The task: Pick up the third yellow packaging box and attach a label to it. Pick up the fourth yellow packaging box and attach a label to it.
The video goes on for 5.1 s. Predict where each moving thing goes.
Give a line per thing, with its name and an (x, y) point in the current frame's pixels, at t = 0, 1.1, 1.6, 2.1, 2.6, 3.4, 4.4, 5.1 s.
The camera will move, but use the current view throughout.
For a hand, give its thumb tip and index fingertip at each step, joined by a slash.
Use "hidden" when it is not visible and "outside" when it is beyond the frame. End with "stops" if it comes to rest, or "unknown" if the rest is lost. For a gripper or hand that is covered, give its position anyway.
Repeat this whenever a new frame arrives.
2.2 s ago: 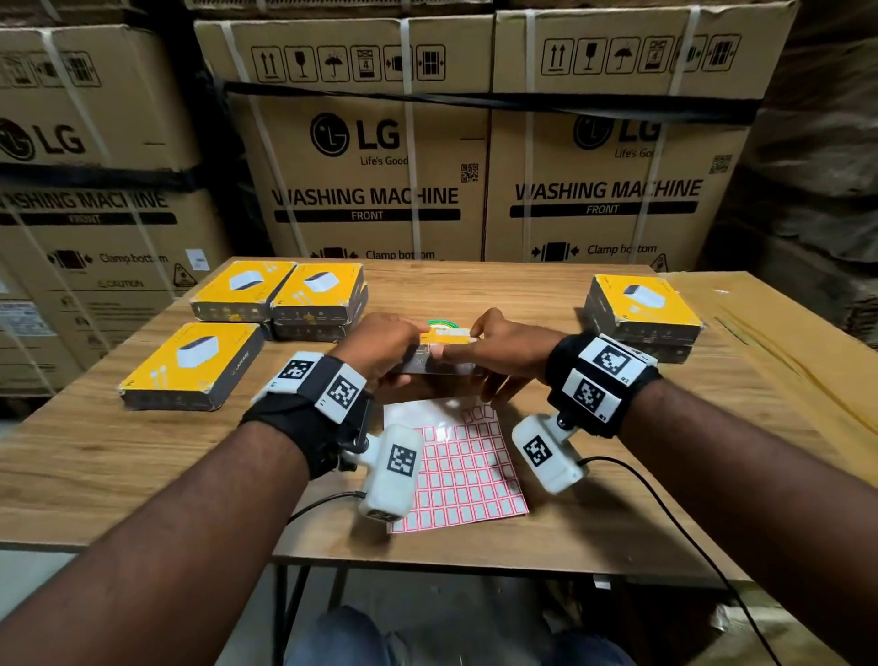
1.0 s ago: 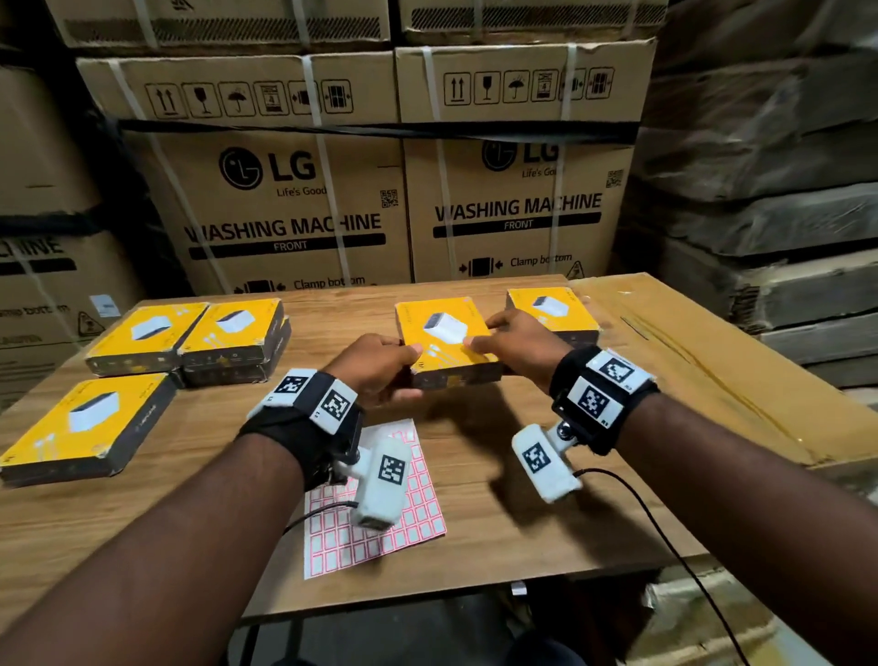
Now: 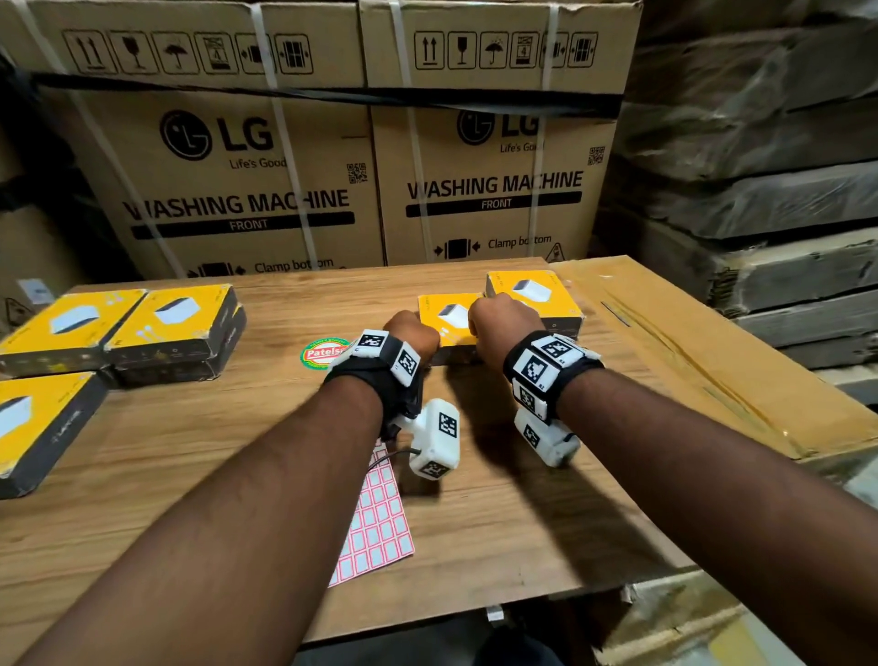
yellow packaging box: (34, 430) (34, 430) (34, 430) outside (36, 402) (276, 360) (300, 382) (295, 370)
sheet of red-bordered labels: (368, 516) (368, 516) (368, 516) (368, 516) (368, 516) (368, 516) (368, 516) (330, 488)
left hand: (429, 339)/(428, 340) (330, 343)/(325, 339) (26, 422)/outside (4, 509)/outside (29, 447)/outside (244, 349)/(209, 332) (298, 397)/(301, 396) (323, 406)/(325, 412)
right hand: (490, 336)/(478, 325) (407, 332)/(422, 319) (57, 432)/(99, 396) (11, 515)/(36, 440) (102, 401)/(100, 356) (302, 304)/(317, 326) (342, 406)/(353, 368) (341, 405)/(338, 403)

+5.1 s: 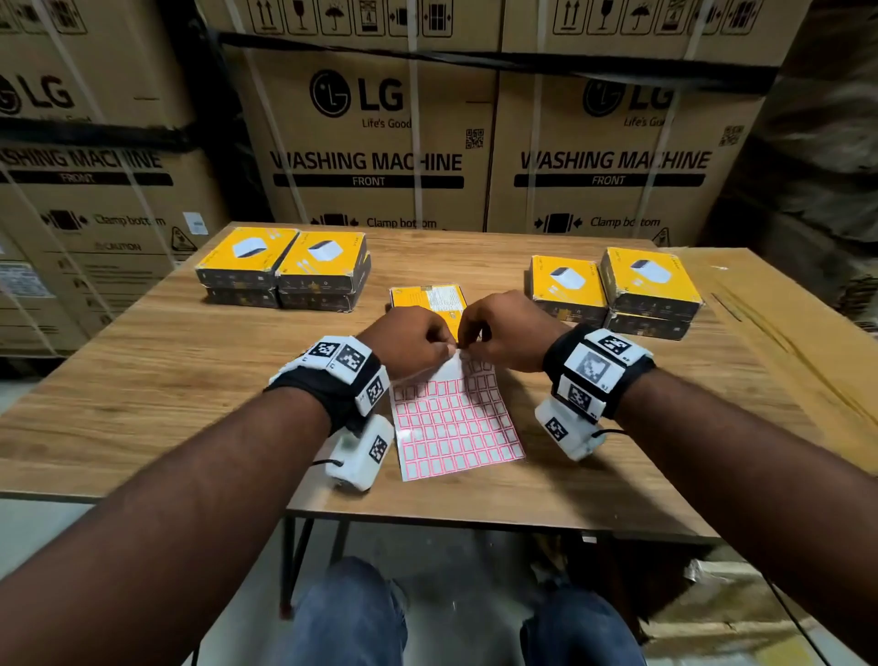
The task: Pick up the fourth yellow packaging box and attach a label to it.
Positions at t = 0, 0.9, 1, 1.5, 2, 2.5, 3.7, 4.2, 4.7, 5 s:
sheet of red-bordered labels: (451, 413) (452, 416) (452, 413) (462, 420) (463, 432) stops
small red-bordered label: hidden hidden hidden (465, 362) (467, 368) (449, 333) (439, 347) stops
left hand: (451, 345)/(451, 351) (443, 342)/(438, 326) (443, 341)/(440, 326) (446, 368)/(450, 344) (445, 379)/(454, 367) (417, 348)/(431, 322) (411, 358)/(426, 321) stops
right hand: (466, 347)/(462, 345) (453, 363)/(447, 348) (455, 359)/(447, 351) (461, 363)/(463, 356) (466, 354)/(469, 358) (447, 325)/(450, 332) (439, 342)/(441, 346) stops

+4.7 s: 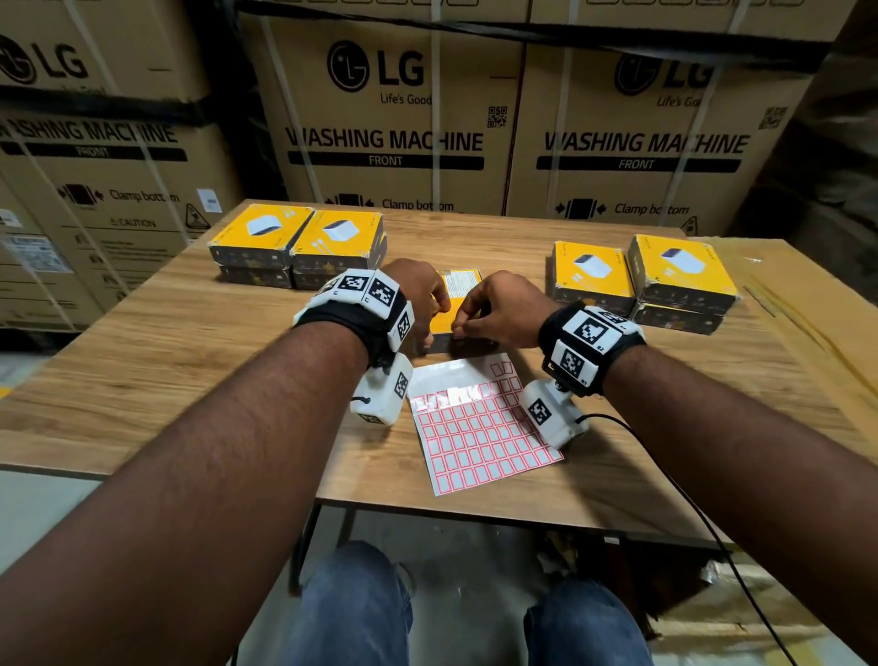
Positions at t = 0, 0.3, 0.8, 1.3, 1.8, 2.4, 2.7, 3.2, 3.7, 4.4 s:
left hand: (431, 343)/(445, 305) (432, 346)/(444, 306) (431, 343)/(444, 306) (432, 343)/(445, 305) (432, 345)/(445, 305) (431, 342)/(444, 307) (467, 329)/(442, 310) (452, 310)/(444, 293) (433, 301)/(441, 290) (471, 327)/(442, 298)
right hand: (456, 329)/(458, 331) (458, 333)/(459, 331) (457, 332)/(459, 332) (457, 331)/(461, 331) (457, 338)/(461, 309) (458, 340)/(466, 313) (473, 344)/(470, 314) (468, 346)/(471, 317) (444, 322)/(474, 314) (468, 347)/(476, 316)

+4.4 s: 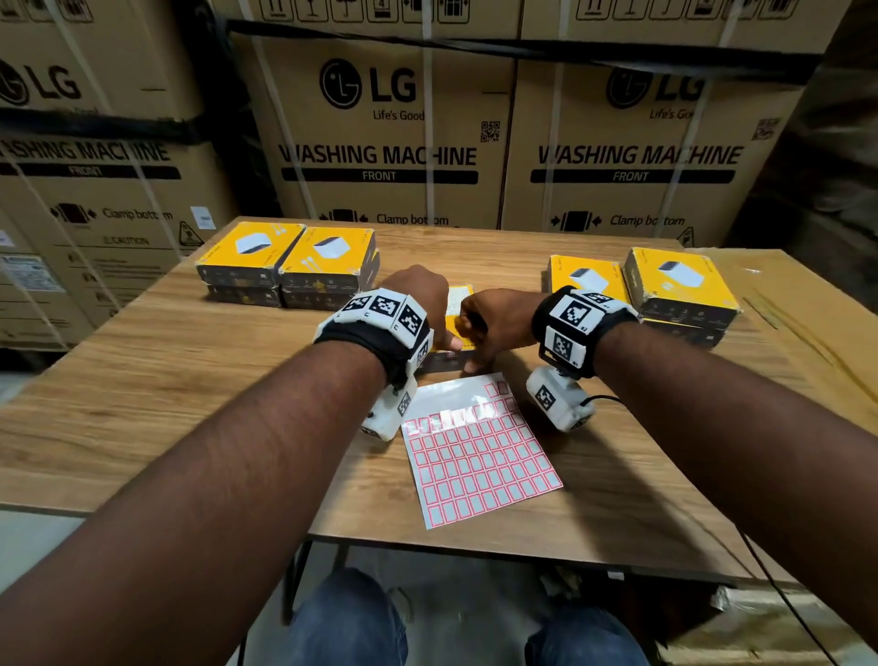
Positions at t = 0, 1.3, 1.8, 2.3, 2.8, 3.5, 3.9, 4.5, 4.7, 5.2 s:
yellow packaging box: (451, 325) (451, 326) (446, 326) (444, 320) (463, 308) (452, 315) (441, 314) stops
small red-bordered label: (454, 346) (452, 349) (452, 348) (459, 350) hidden hidden hidden (434, 291) stops
left hand: (464, 345)/(434, 316) (441, 356)/(434, 329) (428, 370)/(432, 320) (446, 359)/(420, 318) (464, 323)/(444, 310) (418, 286)/(416, 296) (418, 306)/(418, 324) (465, 376)/(462, 357) (478, 392)/(469, 361) (467, 358)/(452, 378)
right hand: (461, 367)/(469, 334) (460, 365)/(467, 334) (459, 358)/(471, 332) (464, 336)/(482, 298) (491, 298)/(494, 291) (467, 284)/(484, 277) (466, 343)/(464, 302) (480, 368)/(479, 358) (489, 398)/(483, 374) (480, 386)/(480, 361)

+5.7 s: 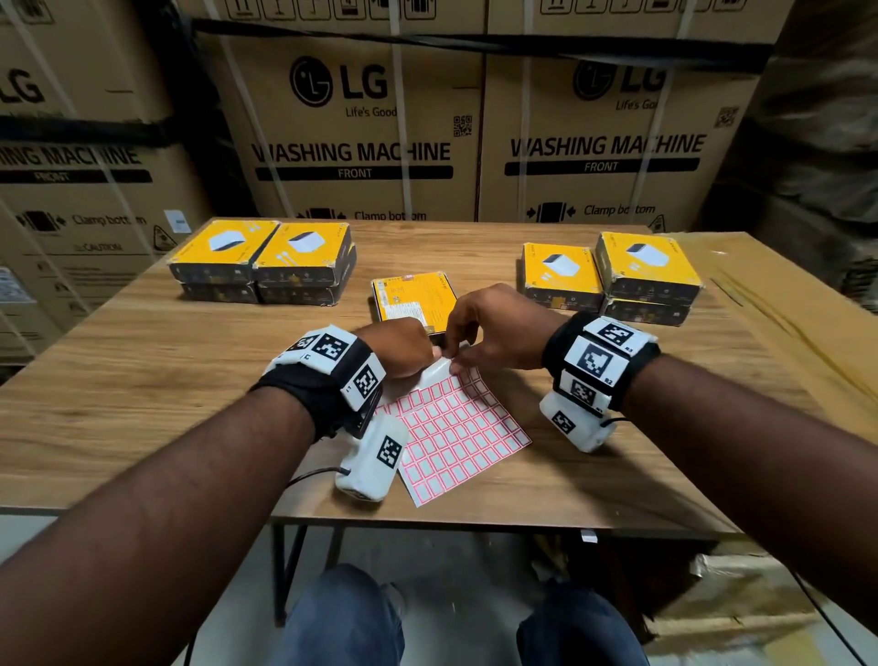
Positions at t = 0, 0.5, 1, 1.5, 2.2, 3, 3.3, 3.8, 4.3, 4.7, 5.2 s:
small red-bordered label: hidden hidden hidden (453, 366) (451, 336) (427, 338) (426, 336) (424, 336) (426, 335) (427, 333) (439, 328)
left hand: (438, 349)/(419, 366) (442, 362)/(426, 374) (445, 371)/(431, 379) (444, 368)/(431, 377) (419, 321)/(428, 321) (409, 341)/(416, 307) (409, 339)/(417, 305) (407, 339)/(416, 305) (406, 342)/(404, 311) (405, 340)/(414, 310) (442, 323)/(414, 321)
right hand: (449, 368)/(448, 354) (450, 364)/(453, 354) (455, 349)/(458, 344) (460, 373)/(452, 354) (453, 329)/(449, 331) (433, 318)/(425, 320) (431, 326)/(423, 325) (430, 327)/(422, 321) (425, 337)/(418, 309) (425, 342)/(432, 314) (445, 351)/(442, 313)

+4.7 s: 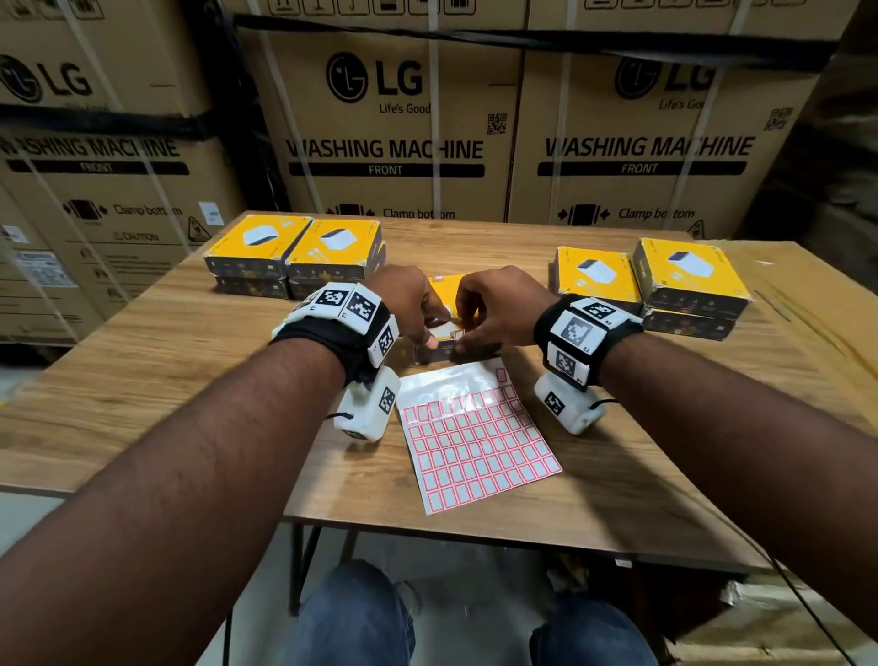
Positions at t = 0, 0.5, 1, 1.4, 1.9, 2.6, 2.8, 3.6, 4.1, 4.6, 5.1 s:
left hand: (434, 343)/(444, 313) (473, 327)/(444, 323) (453, 335)/(447, 324) (465, 334)/(455, 332) (462, 331)/(452, 334) (457, 324)/(456, 329) (460, 328)/(455, 328) (433, 330)/(444, 310) (476, 334)/(448, 291) (464, 333)/(442, 283) (437, 322)/(431, 282)
right hand: (454, 346)/(463, 317) (474, 356)/(473, 317) (469, 349)/(469, 316) (469, 348)/(470, 316) (469, 347)/(470, 318) (453, 346)/(467, 314) (454, 348)/(465, 314) (450, 346)/(462, 313) (474, 352)/(471, 316) (471, 352)/(470, 316) (449, 327)/(469, 312)

